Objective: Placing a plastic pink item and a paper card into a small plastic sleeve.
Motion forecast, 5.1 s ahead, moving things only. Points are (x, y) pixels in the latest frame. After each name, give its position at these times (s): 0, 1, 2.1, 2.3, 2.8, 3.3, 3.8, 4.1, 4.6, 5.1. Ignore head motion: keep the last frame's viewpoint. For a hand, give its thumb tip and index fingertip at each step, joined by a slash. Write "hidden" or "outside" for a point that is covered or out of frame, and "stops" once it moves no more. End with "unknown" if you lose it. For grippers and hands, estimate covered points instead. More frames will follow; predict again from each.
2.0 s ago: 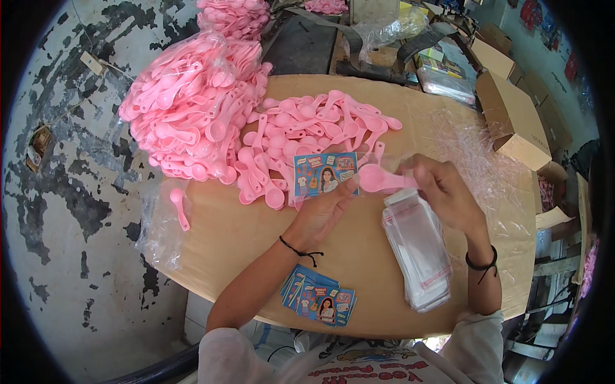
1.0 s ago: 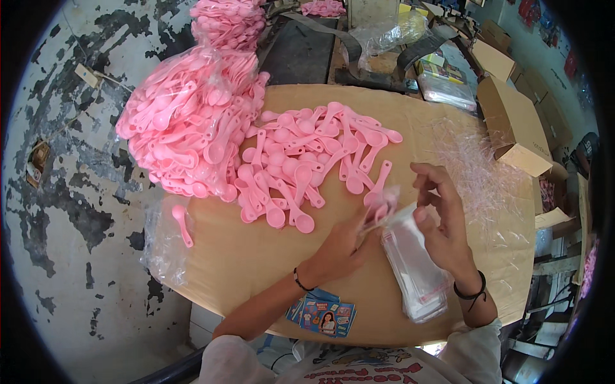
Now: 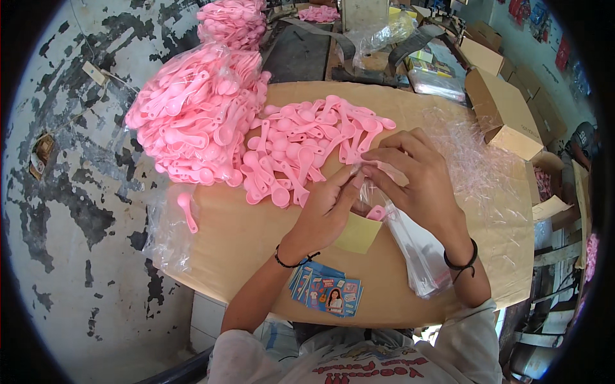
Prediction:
pink plastic scoop: (376, 214) (371, 188) (370, 183) (369, 181) (370, 184) (368, 185) (414, 168) hidden hidden hidden
blue picture card with yellow back: (357, 233) (357, 215) (362, 212) (361, 208) (364, 208) (365, 212) (401, 193) (504, 313) hidden hidden
clear plastic sleeve: (365, 212) (360, 201) (363, 195) (361, 196) (364, 201) (365, 206) (402, 187) (508, 309) hidden hidden
left hand: (356, 178)/(368, 167) (355, 162)/(365, 164) (358, 167)/(372, 171) (355, 167)/(366, 158) (358, 178)/(367, 171) (351, 188)/(358, 182) (367, 186)/(365, 165) (374, 210)/(375, 201) (397, 252)/(412, 233) (393, 253)/(416, 252)
right hand: (376, 168)/(376, 155) (470, 142)/(471, 135) (374, 179)/(371, 163) (375, 181)/(370, 169) (385, 180)/(374, 172) (396, 186)/(382, 181) (421, 180)/(419, 164) (516, 306)/(521, 294) (470, 242)/(475, 228) (444, 237)/(446, 237)

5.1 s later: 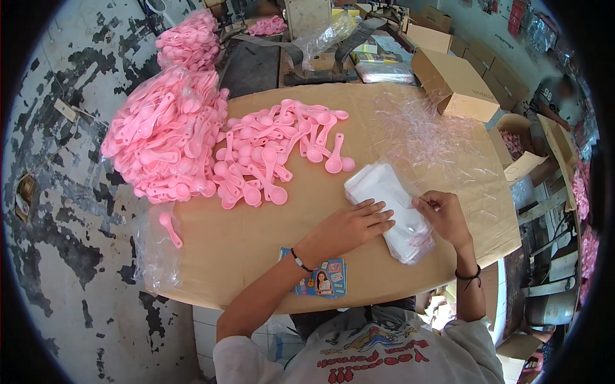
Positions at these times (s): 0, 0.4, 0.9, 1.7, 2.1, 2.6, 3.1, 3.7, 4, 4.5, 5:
pink plastic scoop: (335, 155) (335, 155) (335, 155) (335, 155) (335, 155) (335, 155) (335, 155) (335, 155) (332, 153) (350, 132) (327, 133)
blue picture card with yellow back: (321, 279) (321, 279) (321, 279) (355, 150) (341, 170) (340, 177) (327, 172) (239, 153) (251, 144) (265, 151) (291, 145)
clear plastic sleeve: (396, 211) (404, 141) (303, 148) (264, 152) (281, 159) (293, 165) (304, 167) (257, 149) (268, 139) (279, 146) (299, 142)
left hand: (370, 229)/(391, 223) (384, 221)/(393, 204) (313, 148)/(327, 142) (305, 146)/(309, 143) (321, 158)/(323, 151) (335, 170)/(338, 165) (347, 172)/(352, 155) (265, 146)/(265, 121) (273, 133)/(273, 110) (287, 141)/(277, 113) (292, 144)/(300, 121)
right hand: (416, 205)/(418, 205) (426, 152)/(419, 152) (332, 175)/(343, 151) (360, 162)/(358, 158) (354, 174)/(350, 171) (353, 179)/(349, 178) (347, 179)/(340, 172) (342, 144)/(337, 144) (352, 141)/(343, 135) (363, 135)/(361, 136) (338, 126)/(337, 126)

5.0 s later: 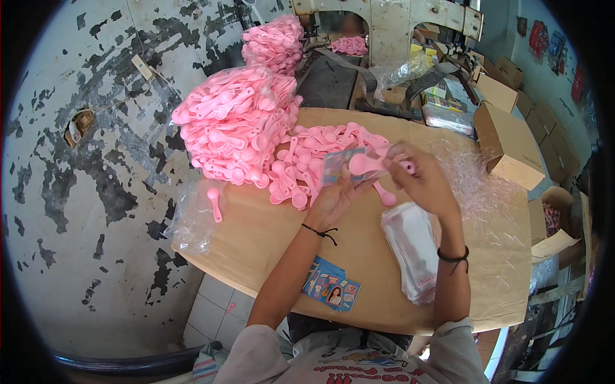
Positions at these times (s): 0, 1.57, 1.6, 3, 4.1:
pink plastic scoop: (377, 165) (374, 200) (374, 200) (373, 196) (370, 190)
blue picture card with yellow back: (344, 166) (361, 217) stops
clear plastic sleeve: (352, 165) (366, 201) stops
left hand: (346, 166)/(357, 147) (360, 173)/(366, 164) (360, 174)/(366, 166) (359, 172)/(367, 165) (359, 176)/(368, 183)
right hand: (388, 161)/(387, 161) (372, 171)/(371, 161) (372, 172)/(370, 162) (390, 153)/(391, 151) (469, 162)/(463, 146)

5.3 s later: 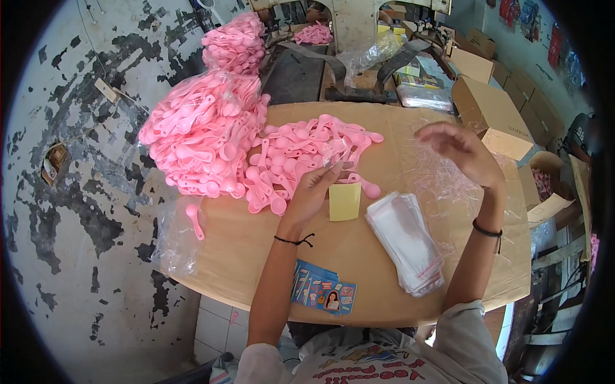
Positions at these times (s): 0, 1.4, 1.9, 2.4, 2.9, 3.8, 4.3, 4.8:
pink plastic scoop: (352, 180) (355, 169) (356, 174) (357, 167) (489, 246) hidden hidden hidden
blue picture card with yellow back: (344, 202) (355, 200) (350, 205) (352, 203) (466, 278) hidden hidden hidden
clear plastic sleeve: (343, 187) (354, 193) (351, 199) (352, 198) (469, 272) hidden hidden hidden
clear plastic sleeve: hidden hidden hidden hidden (410, 246) (410, 246) (421, 239) (383, 180)
left hand: (337, 164)/(349, 165) (339, 166)/(349, 157) (334, 174)/(346, 171) (337, 179)/(334, 174) (334, 169)/(334, 148) (386, 241)/(396, 229) (396, 259)/(402, 250) (377, 200)/(379, 153)
right hand: (440, 146)/(427, 129) (362, 162)/(356, 158) (378, 172)/(365, 172) (376, 167)/(367, 164) (477, 269)/(484, 245) (428, 237)/(432, 224) (449, 220)/(447, 215) (413, 167)/(401, 179)

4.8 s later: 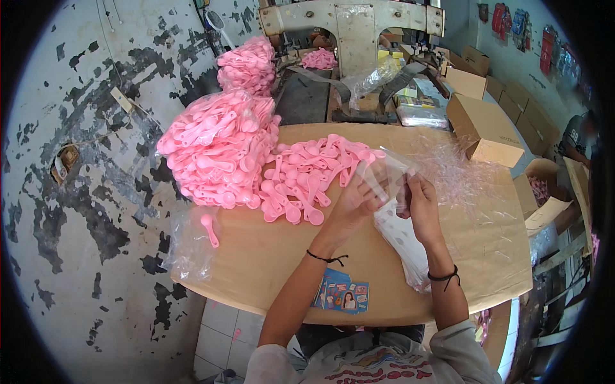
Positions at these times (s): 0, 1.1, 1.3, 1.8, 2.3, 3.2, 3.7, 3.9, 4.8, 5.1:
pink plastic scoop: (371, 196) (371, 196) (371, 196) (371, 196) (371, 196) (376, 170) (378, 155) (348, 176) (370, 193) (361, 199)
blue picture card with yellow back: (346, 297) (346, 297) (340, 273) (342, 168) (330, 165) (304, 175) (290, 176) (311, 179) (362, 213) (355, 211)
clear plastic sleeve: (382, 180) (297, 166) (282, 161) (288, 162) (309, 159) (320, 175) (305, 173) (324, 176) (364, 195) (355, 196)
left hand: (379, 198)/(378, 163) (308, 160)/(314, 153) (306, 159)/(315, 151) (312, 160)/(319, 153) (331, 167)/(338, 166) (328, 173)/(318, 146) (311, 169)/(301, 145) (328, 176)/(328, 151) (370, 193)/(377, 187) (346, 178)/(354, 173)
right hand: (407, 173)/(397, 184) (343, 287)/(348, 271) (348, 264)/(353, 258) (352, 164)/(351, 166) (343, 169)/(340, 172) (365, 196)/(367, 189) (384, 147)/(381, 149) (354, 173)/(351, 170) (364, 163)/(360, 153) (355, 169)/(350, 159)

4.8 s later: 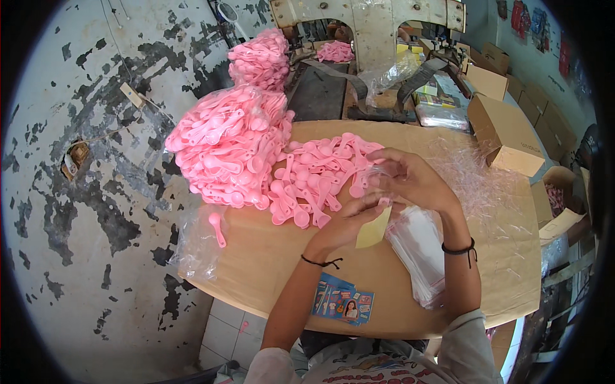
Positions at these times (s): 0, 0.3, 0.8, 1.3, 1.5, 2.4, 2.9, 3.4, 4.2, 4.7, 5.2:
pink plastic scoop: (384, 204) (375, 209) (363, 220) (373, 210) (365, 204) (369, 196) (371, 188) (369, 191) hidden hidden hidden
blue picture card with yellow back: (373, 228) (366, 225) (351, 237) (364, 232) (357, 229) (361, 223) (360, 217) (360, 221) (505, 337) hidden hidden
clear plastic sleeve: (377, 209) (367, 208) (360, 218) (368, 214) (359, 215) (362, 205) (362, 212) (361, 216) (509, 334) hidden hidden
left hand: (384, 203)/(392, 196) (359, 186)/(369, 179) (357, 194)/(361, 188) (361, 188)/(368, 178) (349, 179)/(361, 173) (348, 172)/(361, 164) (348, 186)/(358, 183) (349, 190)/(355, 191) (343, 177)/(347, 154) (398, 228)/(408, 219) (399, 259)/(402, 250)
right hand: (380, 171)/(376, 159) (369, 177)/(364, 165) (366, 189)/(363, 182) (399, 160)/(400, 160) (447, 168)/(442, 167) (374, 196)/(369, 192) (390, 192)/(379, 190) (393, 198)/(380, 197) (520, 329)/(525, 314) (529, 330)/(532, 326) (443, 243)/(448, 234)

